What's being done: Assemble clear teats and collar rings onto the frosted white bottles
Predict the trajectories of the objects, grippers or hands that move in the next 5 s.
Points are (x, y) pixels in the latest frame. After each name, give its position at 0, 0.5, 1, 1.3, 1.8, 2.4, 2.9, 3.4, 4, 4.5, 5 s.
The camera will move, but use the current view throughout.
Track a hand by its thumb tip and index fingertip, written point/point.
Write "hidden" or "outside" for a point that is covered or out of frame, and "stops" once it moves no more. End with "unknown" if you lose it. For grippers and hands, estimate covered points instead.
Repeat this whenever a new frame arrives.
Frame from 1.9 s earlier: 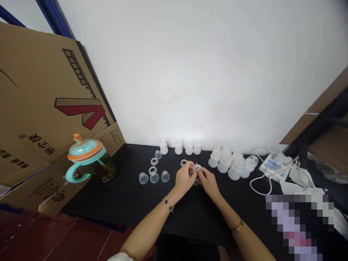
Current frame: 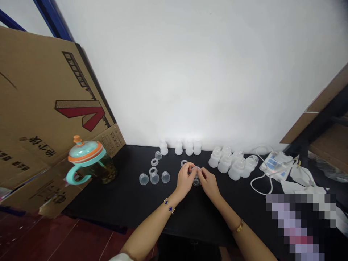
white collar ring: (197, 169) (194, 168) (193, 167) (192, 167) (195, 167) (198, 168) (199, 170) (199, 170) (199, 169) (204, 172) (204, 171)
left hand: (195, 168)/(195, 170) (195, 169)/(198, 168) (196, 169)/(196, 165) (196, 169)/(194, 166) (191, 165)/(196, 161) (197, 169)/(200, 165) (197, 170)/(201, 170) (198, 169)/(200, 171) (197, 170)/(199, 168) (201, 175)/(203, 168) (201, 174)/(203, 167)
right hand: (197, 169)/(199, 178) (194, 172)/(196, 177) (192, 174)/(194, 169) (192, 175)/(194, 167) (194, 173)/(197, 167) (199, 170)/(197, 166) (200, 169)/(197, 170) (199, 169)/(198, 170) (199, 170)/(198, 169) (202, 172)/(203, 172) (203, 172)/(203, 168)

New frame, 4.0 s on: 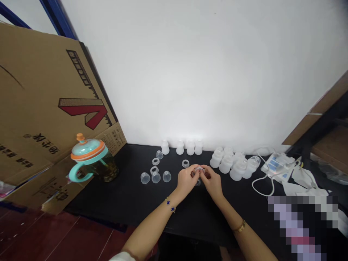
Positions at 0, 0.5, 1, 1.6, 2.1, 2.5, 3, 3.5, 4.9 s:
clear pointed teat: (200, 169) (203, 170) (205, 169) (198, 165) (200, 164) (203, 165) (205, 161) (205, 166) (209, 165)
white collar ring: (200, 169) (205, 172) (206, 171) (198, 168) (200, 166) (203, 166) (204, 164) (205, 167) (210, 168)
left hand: (198, 170)/(201, 167) (203, 175)/(204, 168) (203, 174)/(204, 167) (196, 166)/(196, 166) (197, 170)/(198, 161) (199, 171)/(200, 163) (198, 169)/(202, 165) (202, 175)/(209, 174) (188, 156)/(184, 147)
right hand: (200, 170)/(199, 168) (204, 172)/(205, 172) (204, 171)/(204, 168) (197, 173)/(201, 160) (200, 170)/(201, 161) (202, 168)/(204, 161) (207, 164)/(205, 159) (210, 162)/(201, 163) (213, 162)/(206, 163)

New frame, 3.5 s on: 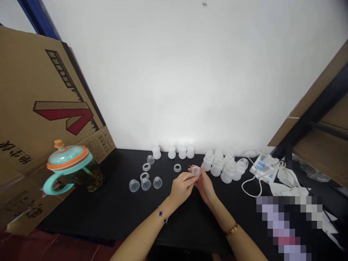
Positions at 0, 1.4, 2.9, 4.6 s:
frosted white bottle: (172, 152) (172, 152) (183, 178) (179, 174)
left hand: (194, 179)/(200, 177) (179, 160)/(175, 151) (181, 165)/(184, 164) (176, 161)/(184, 163)
right hand: (201, 165)/(192, 167) (204, 166)/(198, 167) stops

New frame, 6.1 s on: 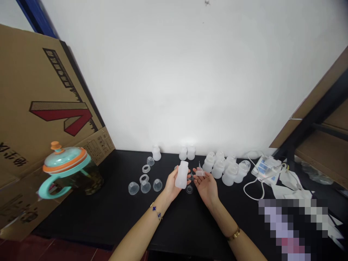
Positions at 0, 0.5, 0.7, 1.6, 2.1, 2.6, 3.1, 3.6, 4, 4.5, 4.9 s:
right hand: (203, 171)/(199, 168) (200, 170)/(198, 169) (198, 172)/(198, 168) (201, 168)/(200, 171) (204, 167)/(200, 168) (201, 170)/(199, 166) (199, 171)/(199, 167) (202, 168)/(199, 167) (200, 170)/(199, 167) (196, 174)/(199, 166) (205, 167)/(199, 168)

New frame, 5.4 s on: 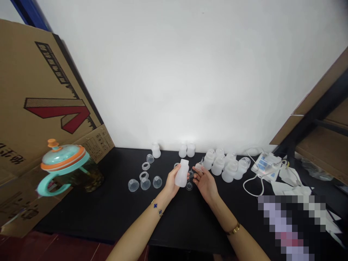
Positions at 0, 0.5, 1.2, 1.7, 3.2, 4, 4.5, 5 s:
left hand: (181, 164)/(185, 165) (184, 167)/(185, 165) (188, 170)/(186, 163) (194, 177)/(190, 165) (193, 176)/(190, 167) (193, 177)/(190, 168) stops
right hand: (201, 166)/(198, 166) (196, 172)/(199, 164) (200, 167)/(200, 164) (199, 169)/(201, 161) (195, 172)/(196, 163) stops

